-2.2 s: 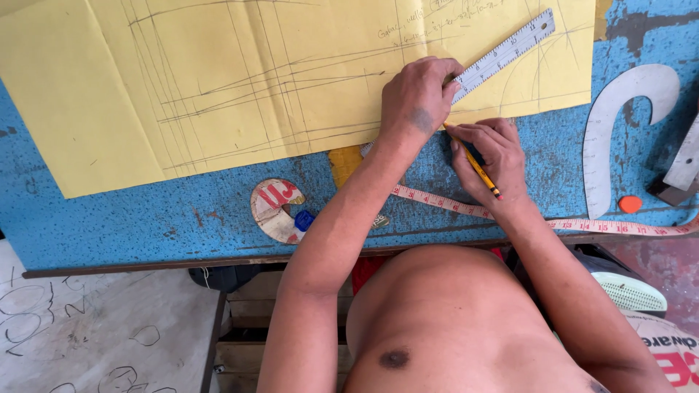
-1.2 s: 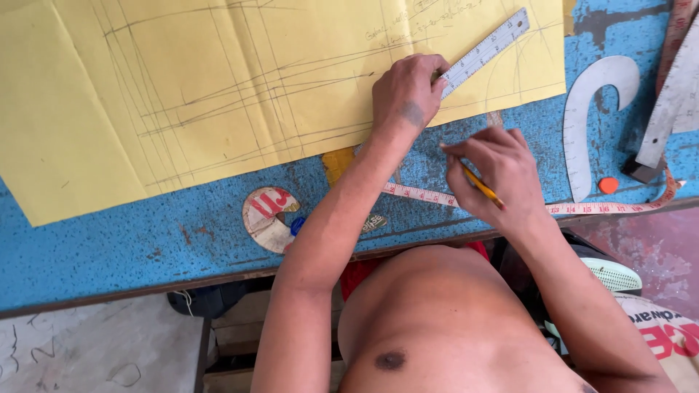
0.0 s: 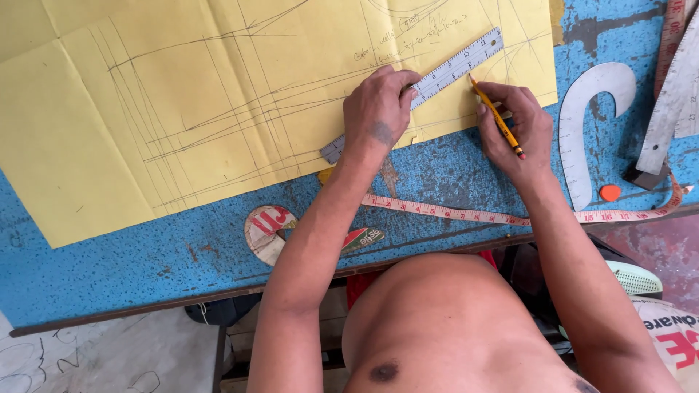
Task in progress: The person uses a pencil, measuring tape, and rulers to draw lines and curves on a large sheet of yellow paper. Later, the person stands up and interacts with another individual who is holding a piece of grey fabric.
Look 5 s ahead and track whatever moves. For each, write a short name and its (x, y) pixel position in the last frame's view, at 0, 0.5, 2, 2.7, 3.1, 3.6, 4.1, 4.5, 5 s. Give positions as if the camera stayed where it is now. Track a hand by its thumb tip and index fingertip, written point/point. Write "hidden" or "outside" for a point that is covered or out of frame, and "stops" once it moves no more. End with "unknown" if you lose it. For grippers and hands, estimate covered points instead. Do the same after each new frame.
short straight steel ruler: (415, 95) (415, 95) (422, 139) (423, 159) stops
yellow pencil: (497, 116) (497, 114) (541, 151) (522, 157) stops
left hand: (414, 92)/(418, 79) (413, 90)/(417, 77) (430, 128)/(429, 114) (427, 141)/(423, 132) stops
right hand: (485, 105)/(480, 87) (486, 104)/(482, 85) (533, 134)/(528, 108) (509, 145)/(517, 117) (506, 144)/(514, 118) (505, 145)/(514, 118) (505, 145)/(514, 118) (504, 145)/(513, 118) (509, 144)/(519, 116)

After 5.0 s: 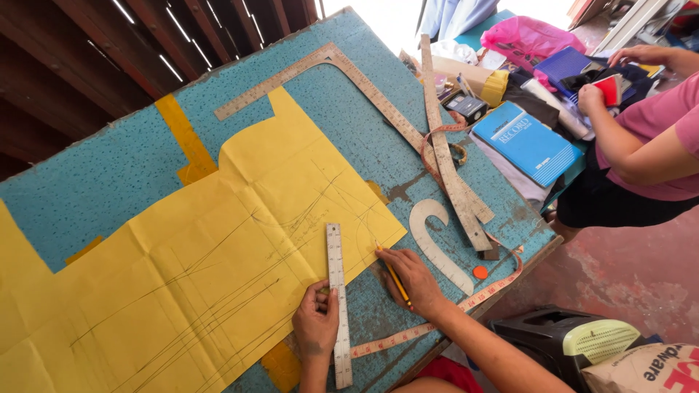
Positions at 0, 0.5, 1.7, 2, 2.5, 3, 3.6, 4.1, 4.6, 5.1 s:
short straight steel ruler: (339, 306) (336, 305) (335, 299) (335, 299) (333, 296) (335, 305) (334, 294) (333, 296) (335, 292) (333, 287)
yellow pencil: (395, 278) (395, 278) (393, 279) (394, 287) (391, 278) (555, 188) (515, 222) (524, 224) (525, 224) (533, 220)
right hand: (384, 271)/(377, 252) (381, 273)/(376, 250) (379, 274)/(373, 253) (379, 277)/(373, 259) (377, 273)/(372, 256) (545, 160)/(565, 138) (497, 219)/(505, 203) (505, 216)/(509, 202) (506, 216)/(510, 203) (516, 213)/(518, 198)

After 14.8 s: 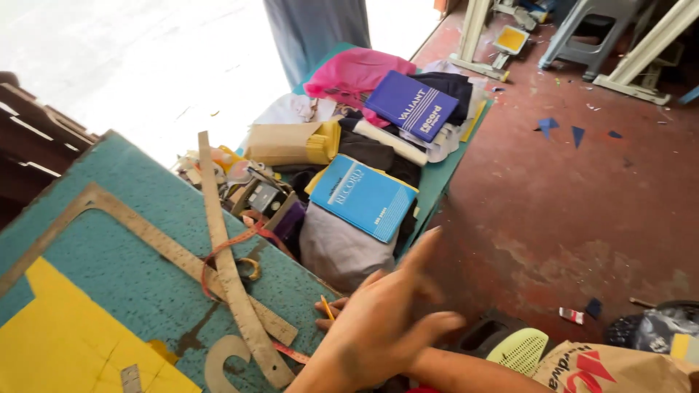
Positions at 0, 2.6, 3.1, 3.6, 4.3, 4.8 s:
yellow pencil: (328, 310) (337, 329) (335, 327) (333, 323) (337, 324) (340, 326)
right hand: (349, 324)/(339, 296) (327, 333)/(318, 324) (323, 332)/(316, 322) (323, 326)/(315, 310) (328, 331)/(318, 321) (327, 328)/(317, 318)

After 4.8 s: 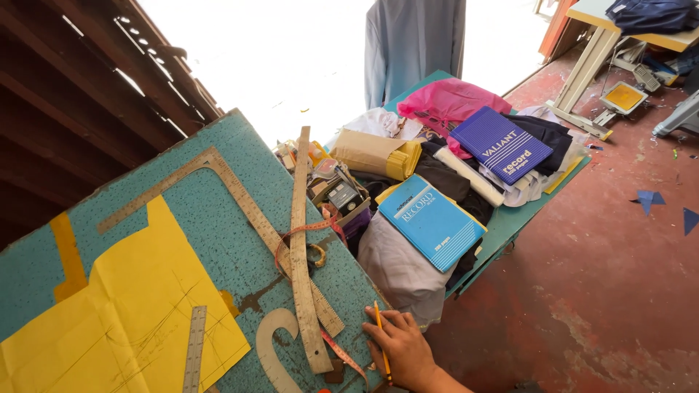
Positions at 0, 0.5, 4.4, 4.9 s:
yellow pencil: (383, 343) (422, 285) outside outside
right hand: (370, 340)/(364, 327) (406, 266)/(399, 241) outside outside

